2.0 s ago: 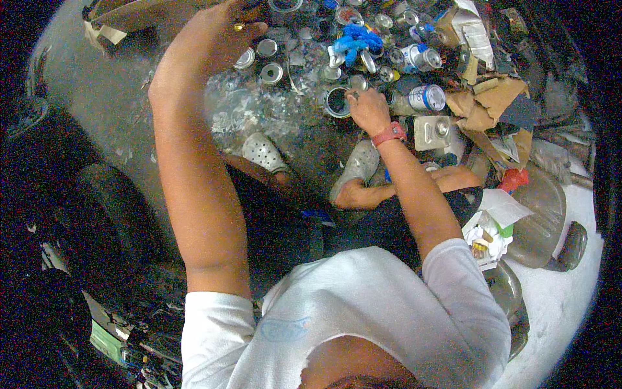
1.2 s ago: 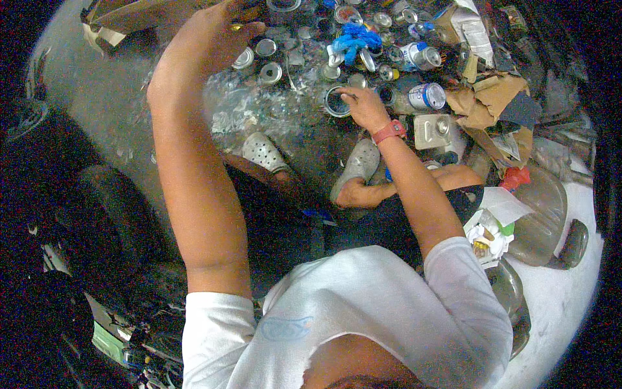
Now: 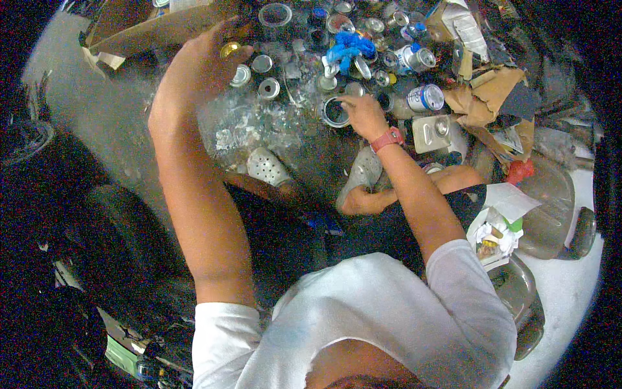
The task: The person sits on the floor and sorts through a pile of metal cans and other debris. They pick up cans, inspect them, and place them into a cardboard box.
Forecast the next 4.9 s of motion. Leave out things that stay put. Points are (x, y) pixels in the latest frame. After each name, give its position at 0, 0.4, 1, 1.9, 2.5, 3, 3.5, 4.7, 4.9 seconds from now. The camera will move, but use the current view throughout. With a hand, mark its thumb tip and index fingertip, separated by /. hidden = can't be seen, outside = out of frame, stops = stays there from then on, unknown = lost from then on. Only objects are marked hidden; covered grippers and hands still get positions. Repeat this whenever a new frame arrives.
open brown cardboard box holding cans: (155, 23) (155, 23) (146, 11) outside (181, 3) stops
metal spray gun with gray cup: hidden hidden hidden hidden (163, 58) (154, 65) (145, 73) (339, 147) (336, 145)
thin stirring stick: (342, 108) (349, 110) (338, 107) (348, 108) (354, 114) (355, 120) (363, 123) hidden hidden
left hand: (246, 50)/(236, 23) (243, 8)/(229, 2) (179, 25)/(169, 27) (156, 27)/(154, 28) (164, 70)/(171, 73) (173, 61)/(179, 61) (143, 79)/(148, 74) (315, 152)/(296, 137) (314, 148)/(294, 134)
right hand: (342, 107)/(340, 103) (352, 105)/(350, 102) (343, 104)/(340, 105) (356, 100)/(352, 113) (352, 112)/(350, 111) (351, 114)/(348, 114) (358, 114)/(354, 113) (353, 171)/(372, 131) (359, 161)/(374, 129)

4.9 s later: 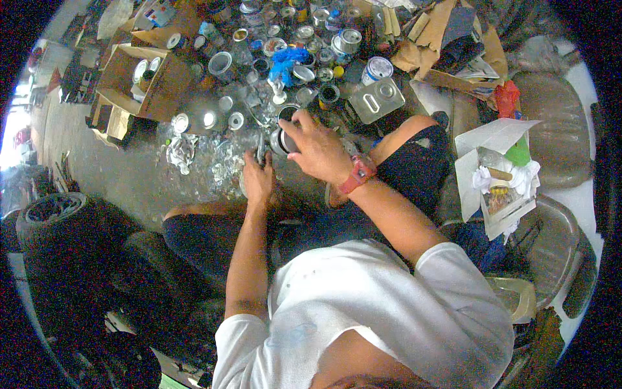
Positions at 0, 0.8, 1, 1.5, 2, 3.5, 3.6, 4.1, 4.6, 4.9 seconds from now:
metal spray gun with gray cup: (276, 144) (273, 132) (274, 133) (254, 132) (226, 97) (183, 118) (181, 119) (183, 120) stops
left hand: (269, 153)/(253, 148) (262, 147)/(247, 143) (267, 146)/(252, 141) (258, 142)/(247, 141) (228, 113)/(232, 119) (182, 120)/(199, 117) (183, 121)/(201, 120) (182, 121)/(201, 121) stops
right hand: (293, 149)/(291, 117) (299, 114)/(309, 96) (284, 157)/(285, 137) (265, 143)/(264, 127) (236, 61)/(226, 53) (218, 96)/(215, 89) (219, 97)/(216, 90) (217, 96)/(217, 95) (220, 95)/(223, 94) (224, 101)/(225, 97)

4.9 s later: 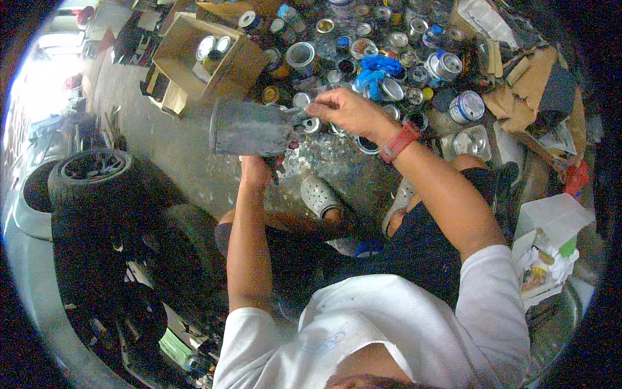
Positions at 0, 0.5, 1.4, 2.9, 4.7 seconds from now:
metal spray gun with gray cup: (259, 129) (264, 130) (265, 131) (270, 131) (303, 168)
left hand: (257, 126)/(281, 128) (259, 131)/(276, 129) (260, 134)/(274, 129) (271, 134)/(274, 125) (297, 150)/(296, 138)
right hand: (308, 117)/(308, 110) (308, 114)/(307, 108) (310, 112)/(311, 111) (312, 111)/(318, 78) (326, 102)/(329, 122)

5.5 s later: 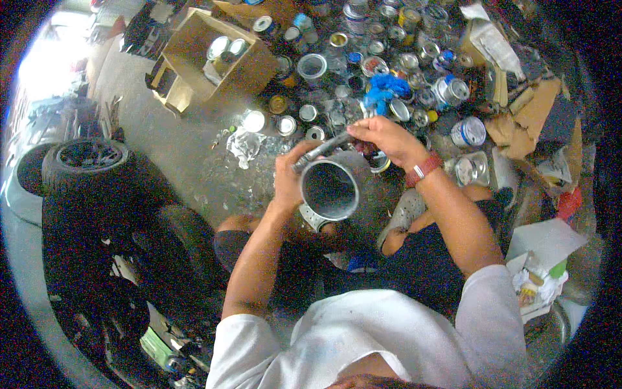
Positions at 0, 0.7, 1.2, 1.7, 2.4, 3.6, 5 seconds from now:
metal spray gun with gray cup: (331, 177) (279, 116) (285, 110) (289, 107) (298, 108) (306, 104) (279, 101)
left hand: (326, 158)/(323, 146) (273, 128)/(282, 137) (278, 122)/(285, 131) (287, 123)/(285, 123) (296, 125)/(296, 125) (296, 124)/(292, 125) (281, 122)/(281, 124)
right hand: (347, 130)/(350, 143) (374, 90)/(365, 98) (406, 68)/(394, 71) (409, 76)/(410, 74) (379, 146)/(384, 147) (403, 124)/(401, 126) (379, 149)/(381, 148)

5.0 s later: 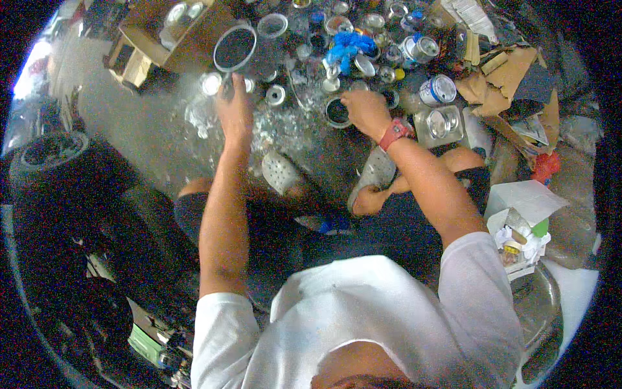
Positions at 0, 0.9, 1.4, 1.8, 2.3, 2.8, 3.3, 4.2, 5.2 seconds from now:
metal spray gun with gray cup: (237, 55) outside outside outside (291, 117) (260, 68) (260, 59) (261, 59) (278, 64)
thin stirring stick: (345, 101) hidden hidden hidden (333, 106) (340, 101) (341, 100) (338, 106) (341, 107)
left hand: (239, 75)/(240, 80) outside outside outside/(237, 7) (274, 132)/(262, 119) (260, 92)/(249, 98) (261, 80)/(249, 86) (262, 80)/(250, 83) (273, 84)/(262, 90)
right hand: (345, 102)/(347, 102) (344, 109)/(346, 112) (345, 113)/(344, 116) (345, 98)/(346, 101) (333, 105)/(336, 106) (339, 101)/(343, 101) stops

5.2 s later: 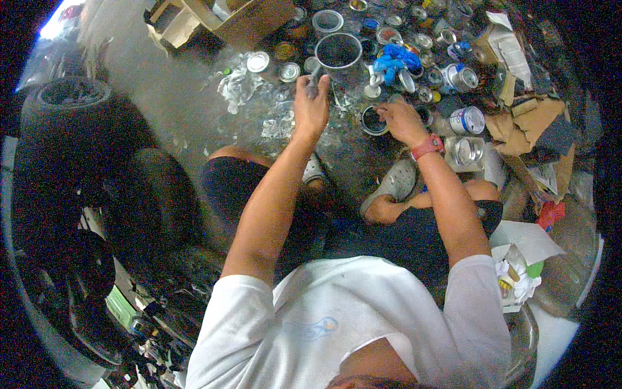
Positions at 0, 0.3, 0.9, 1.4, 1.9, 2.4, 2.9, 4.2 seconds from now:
metal spray gun with gray cup: (334, 58) (332, 93) (308, 112) (310, 116) (320, 126) (352, 121) (354, 117) (365, 120)
thin stirring stick: (380, 115) (382, 112) (381, 112) (382, 111) (382, 111) (389, 84) (377, 79) (386, 79)
left hand: (326, 76)/(311, 79) (325, 106)/(311, 107) (312, 127)/(297, 130) (315, 129)/(298, 130) (320, 140)/(303, 138) (344, 137)/(327, 130) (347, 134)/(331, 131) (354, 135)/(338, 127)
right hand: (382, 112)/(381, 110) (384, 108)/(385, 109) (387, 111)/(386, 111) (387, 131)/(410, 119) (365, 132)/(378, 97) (385, 140)/(365, 89) (382, 139)/(357, 86) (375, 102)/(366, 90)

